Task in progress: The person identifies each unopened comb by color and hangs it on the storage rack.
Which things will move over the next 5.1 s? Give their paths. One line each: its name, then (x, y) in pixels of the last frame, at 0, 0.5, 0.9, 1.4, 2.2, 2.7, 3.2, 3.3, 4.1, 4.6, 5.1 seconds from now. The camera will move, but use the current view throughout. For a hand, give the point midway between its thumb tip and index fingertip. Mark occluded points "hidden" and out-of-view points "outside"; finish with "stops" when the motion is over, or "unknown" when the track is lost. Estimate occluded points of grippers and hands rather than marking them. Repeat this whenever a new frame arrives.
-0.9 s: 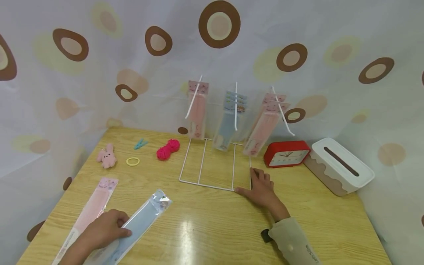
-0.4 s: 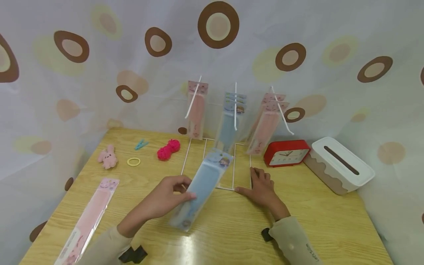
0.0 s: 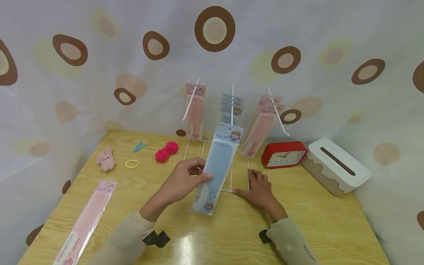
blue comb in clear packaging: (217, 169) (220, 166) (226, 145) (227, 135) stops
pink comb in clear packaging: (85, 224) (85, 224) (85, 224) (85, 224) (85, 224) (87, 224) (88, 224) (96, 225) (145, 181) (170, 169) (176, 165)
left hand: (217, 172) (220, 169) (226, 149) (218, 149) (128, 187) unknown

